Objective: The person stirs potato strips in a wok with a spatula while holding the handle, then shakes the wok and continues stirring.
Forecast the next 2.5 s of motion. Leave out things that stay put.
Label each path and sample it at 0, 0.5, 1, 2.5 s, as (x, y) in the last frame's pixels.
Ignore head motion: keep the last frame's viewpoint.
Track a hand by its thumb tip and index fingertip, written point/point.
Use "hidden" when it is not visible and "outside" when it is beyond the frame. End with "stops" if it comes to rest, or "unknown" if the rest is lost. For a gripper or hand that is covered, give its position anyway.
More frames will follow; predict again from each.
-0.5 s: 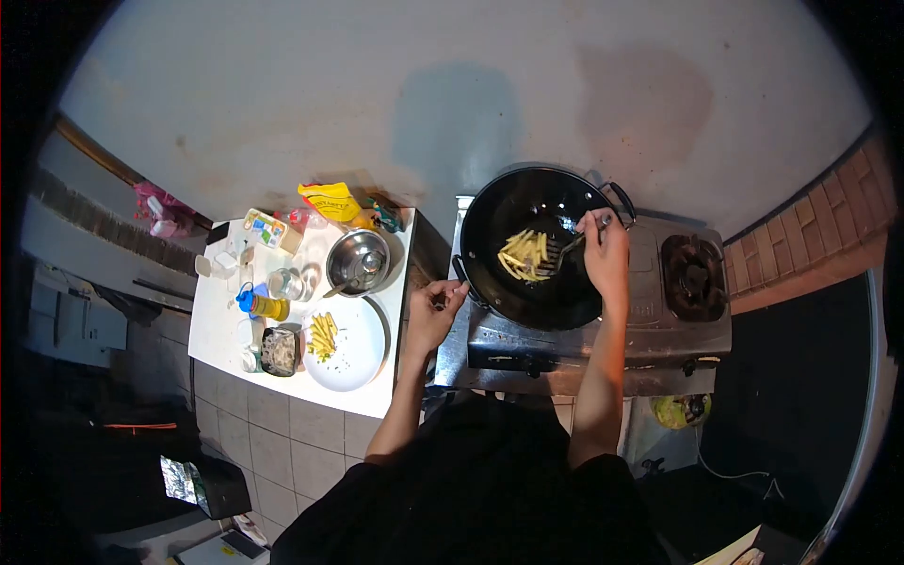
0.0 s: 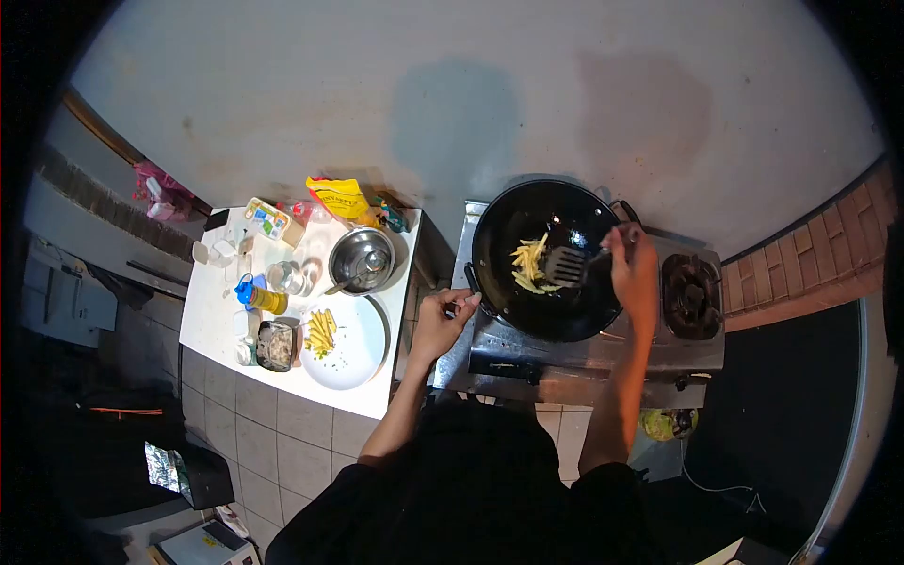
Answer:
slotted metal spatula: (579, 264) (591, 262) (561, 282) (579, 277)
right hand: (616, 227)/(615, 235) (633, 238)/(630, 244) (622, 263)/(614, 272) (620, 260)/(617, 270)

